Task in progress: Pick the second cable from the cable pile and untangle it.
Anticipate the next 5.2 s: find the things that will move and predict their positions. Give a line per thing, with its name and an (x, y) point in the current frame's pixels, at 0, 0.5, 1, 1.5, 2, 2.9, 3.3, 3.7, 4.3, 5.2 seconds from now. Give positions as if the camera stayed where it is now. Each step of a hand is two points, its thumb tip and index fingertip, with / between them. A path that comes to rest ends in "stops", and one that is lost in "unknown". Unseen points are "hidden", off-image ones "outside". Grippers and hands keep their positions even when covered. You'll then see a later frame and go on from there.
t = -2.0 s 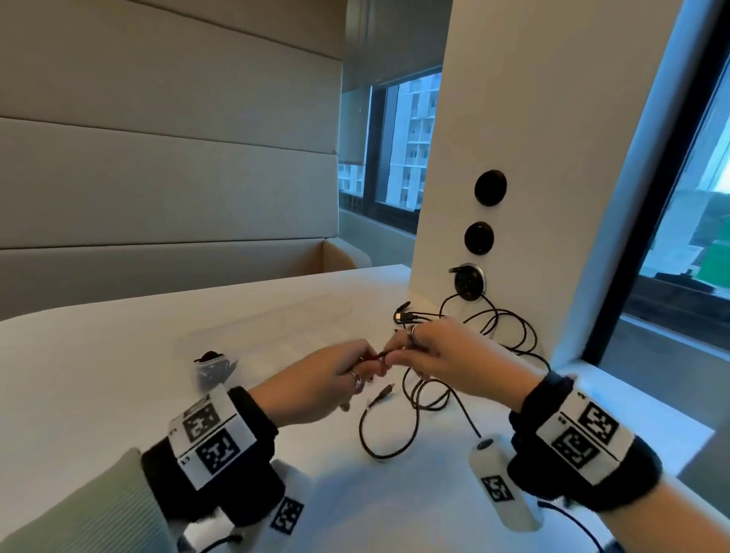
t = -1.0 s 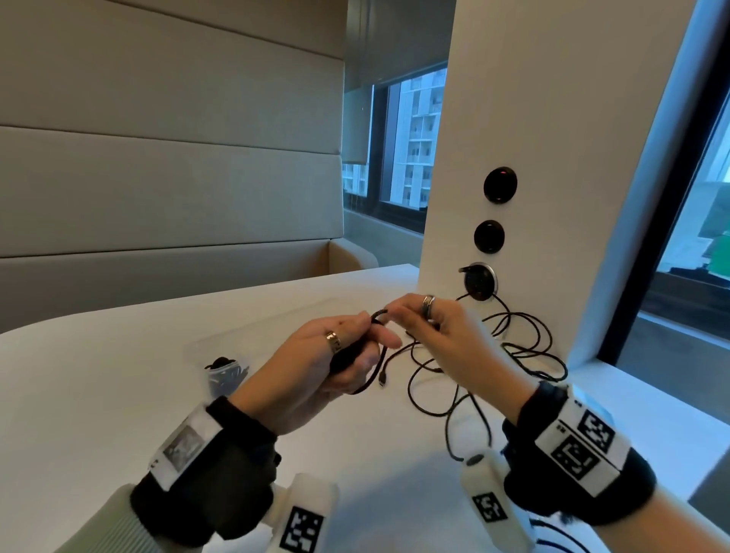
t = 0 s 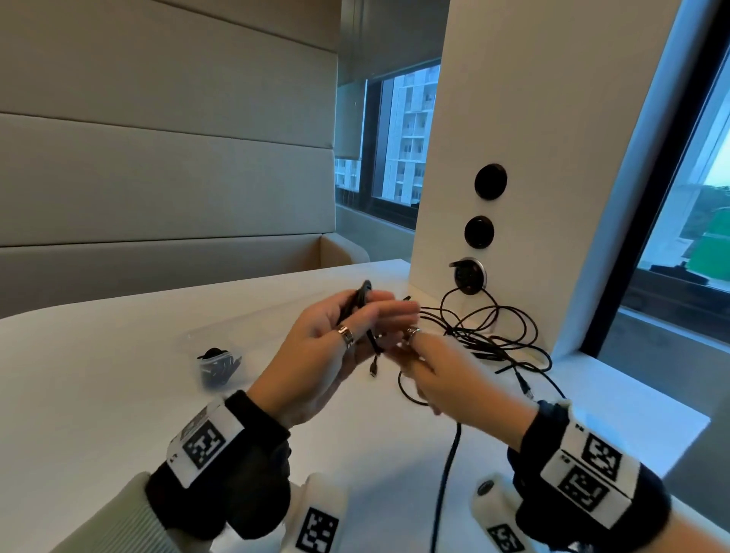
black cable: (365, 319) (380, 345) (347, 318) (375, 344) (344, 316) (354, 327) (365, 354) (372, 348) (362, 339) (349, 340)
left hand: (374, 308)/(397, 300) (378, 337)/(377, 349) (356, 301)/(378, 286) (392, 355)/(383, 381) (353, 306)/(358, 307) (367, 313)/(361, 342) (380, 323)/(380, 353) (367, 308)/(367, 322) (361, 303)/(359, 309) (346, 299)/(355, 325)
right hand: (383, 348)/(375, 351) (419, 337)/(406, 349) (348, 393)/(332, 387) (415, 299)/(409, 315) (359, 343)/(353, 362) (366, 332)/(372, 339) (381, 308)/(380, 326) (388, 302)/(378, 314) (378, 307)/(360, 308) (346, 330)/(365, 326)

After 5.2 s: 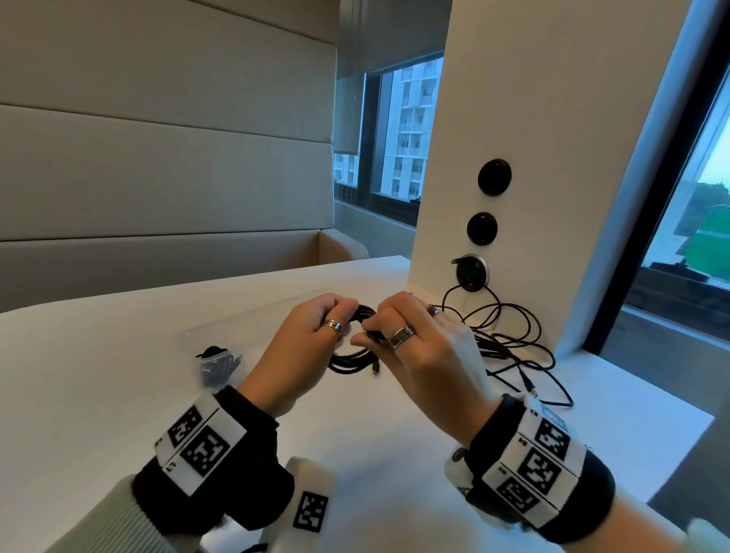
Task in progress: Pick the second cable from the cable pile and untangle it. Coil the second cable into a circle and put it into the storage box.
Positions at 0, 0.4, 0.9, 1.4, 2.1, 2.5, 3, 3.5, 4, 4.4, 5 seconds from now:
black cable: (355, 340) (345, 323) (344, 305) (321, 305) (259, 327) (250, 352) (259, 363) (260, 371) (263, 366) (265, 369) (271, 365)
clear plastic storage box: (257, 336) (257, 336) (257, 336) (257, 336) (256, 347) (249, 349) (258, 350) stops
left hand: (352, 297)/(360, 324) (329, 280)/(352, 281) (332, 282)/(341, 299) (248, 270)/(253, 282) (223, 373)/(231, 368) (224, 378)/(230, 373) stops
right hand: (353, 330)/(371, 325) (365, 319)/(373, 325) (370, 294)/(345, 296) (335, 289)/(316, 294) (263, 310)/(252, 307) (258, 339)/(262, 333) (241, 344)/(254, 342) (239, 360)/(251, 358) (249, 357)/(245, 350) (242, 357)/(240, 357) (269, 343)/(267, 348)

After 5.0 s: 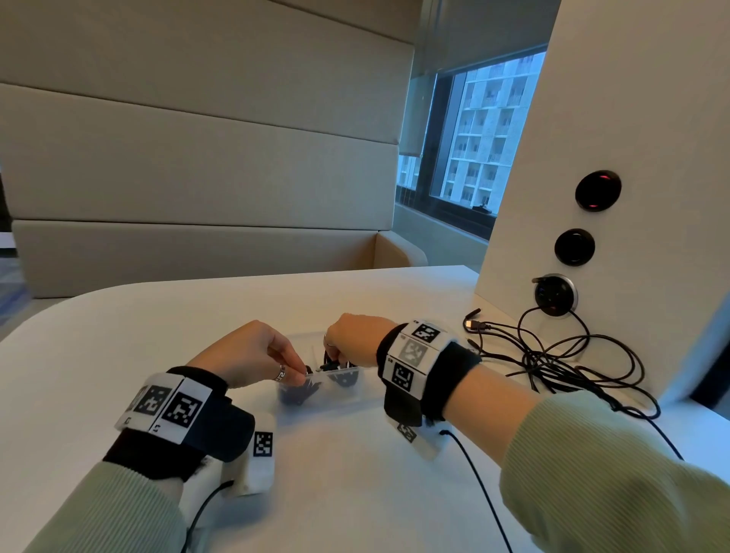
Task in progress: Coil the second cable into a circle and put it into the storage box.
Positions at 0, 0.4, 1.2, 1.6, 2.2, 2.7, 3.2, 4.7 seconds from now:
black cable: (341, 372) (341, 374) (343, 377) (336, 374) (338, 385) (344, 384) (346, 384) (355, 389)
left hand: (303, 383)/(305, 378) (303, 381)/(306, 377) (302, 381)/(305, 376) (301, 381)/(305, 377) (303, 381)/(307, 371) (309, 379)/(296, 380) (333, 345)/(334, 336) (348, 383)/(330, 377)
right hand: (342, 350)/(338, 354) (334, 352)/(328, 361) (338, 365)/(336, 356) (316, 360)/(319, 352) (317, 371)/(321, 364) (327, 367)/(326, 352) (331, 373)/(323, 361) (348, 365)/(345, 366)

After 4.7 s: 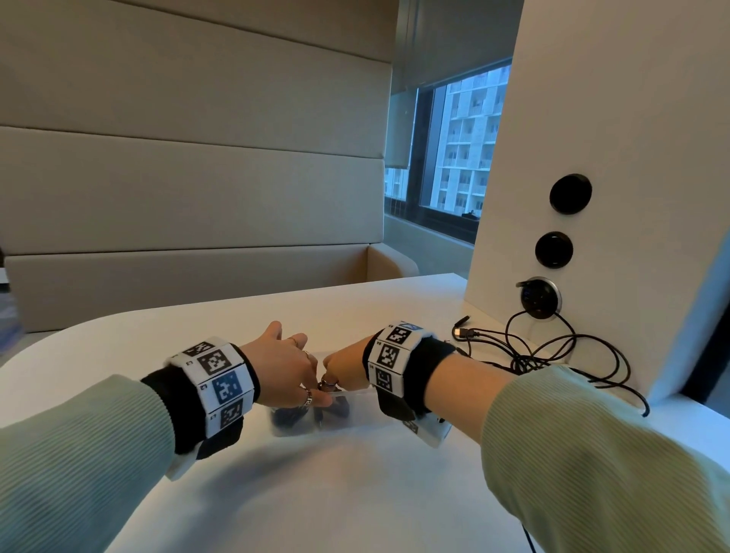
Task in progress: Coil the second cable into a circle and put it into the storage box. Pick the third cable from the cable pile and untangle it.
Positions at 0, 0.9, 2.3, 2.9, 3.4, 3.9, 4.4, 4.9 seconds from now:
black cable: (333, 407) (337, 401) (338, 367) stops
long black cable: (526, 379) (526, 379) (526, 379) (554, 376) (588, 414) (459, 428) (431, 398) (367, 355)
clear plastic storage box: (354, 399) (352, 396) (372, 374) (377, 347) (362, 365) stops
tangled black cables: (560, 368) (560, 368) (560, 368) (560, 368) (564, 406) (508, 399) (538, 365) (579, 387)
left hand: (332, 400)/(316, 395) (336, 393)/(317, 395) (306, 364)/(323, 370) (327, 355)/(327, 344) (483, 348)/(486, 337) (406, 294)/(411, 332) (178, 190)/(205, 233) (366, 285)/(393, 292)
right hand: (333, 382)/(332, 383) (340, 386)/(338, 392) (464, 333)/(457, 321) (463, 422)/(488, 417) (479, 301)/(493, 316) (453, 467)/(437, 433) (559, 389)/(565, 389) (351, 386)/(345, 341)

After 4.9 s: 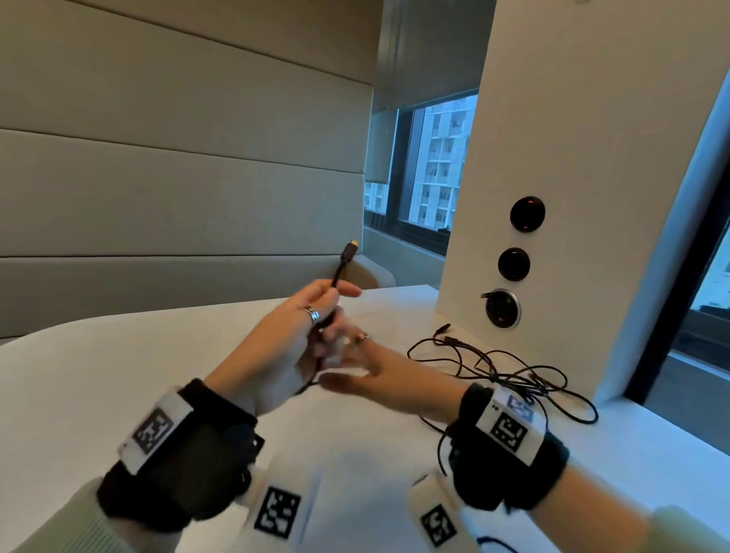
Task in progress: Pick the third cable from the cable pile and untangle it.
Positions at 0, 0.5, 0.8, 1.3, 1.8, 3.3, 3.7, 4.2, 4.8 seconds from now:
long black cable: (325, 342) (350, 369) (365, 320) (366, 362) (345, 352) (349, 336) (321, 321) (345, 353) (303, 311)
left hand: (335, 290)/(359, 297) (303, 290)/(290, 322) (345, 337)/(361, 364) (355, 362)/(365, 401) (326, 269)/(355, 278) (353, 340)/(362, 373) (303, 284)/(333, 284) (360, 331)/(374, 349) (297, 277)/(345, 270)
right hand: (319, 383)/(316, 343) (377, 367)/(398, 392) (384, 306)/(382, 333) (383, 355)/(402, 367) (347, 403)/(367, 423) (372, 313)/(381, 337) (346, 369)/(348, 402) (365, 306)/(395, 327) (331, 410)/(348, 441)

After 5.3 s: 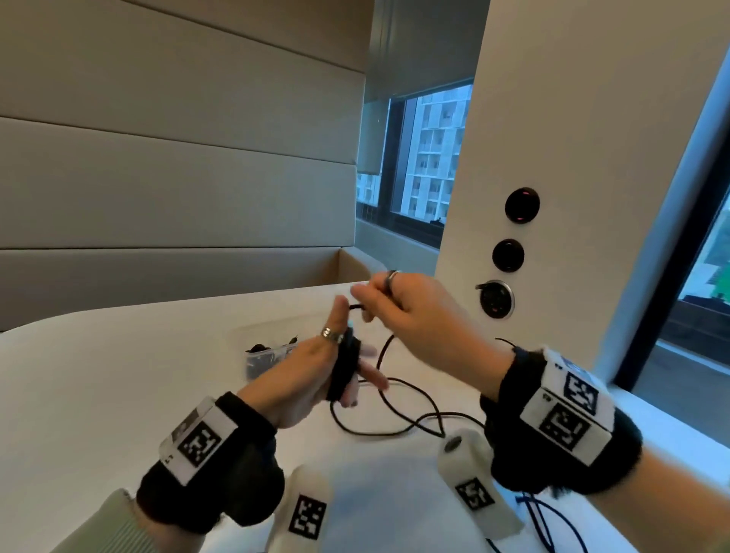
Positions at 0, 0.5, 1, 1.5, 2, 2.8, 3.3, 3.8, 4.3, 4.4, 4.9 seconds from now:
long black cable: (343, 363) (327, 352) (332, 359) (303, 336) (298, 310) (316, 332) (194, 252) (268, 278) (300, 292) (295, 293) (326, 356)
tangled black cables: (518, 372) (518, 372) (518, 372) (518, 372) (518, 372) (500, 370) (491, 369) (506, 356) (506, 356) (506, 356) hidden
left hand: (348, 296)/(390, 356) (360, 321)/(378, 346) (320, 285)/(380, 355) (335, 301)/(362, 330) (315, 279)/(329, 280) (328, 283)/(353, 314) (193, 228)/(198, 211) (278, 265)/(288, 252) (313, 281)/(334, 267) (306, 279)/(329, 269) (352, 308)/(381, 345)
right hand: (352, 284)/(366, 315) (400, 332)/(423, 351) (356, 305)/(373, 334) (397, 344)/(416, 368) (345, 351)/(354, 374) (366, 292)/(364, 318) (437, 316)/(437, 332) (348, 380)/(338, 317) (343, 305)/(345, 337) (341, 306)/(336, 337) (358, 242)/(334, 260)

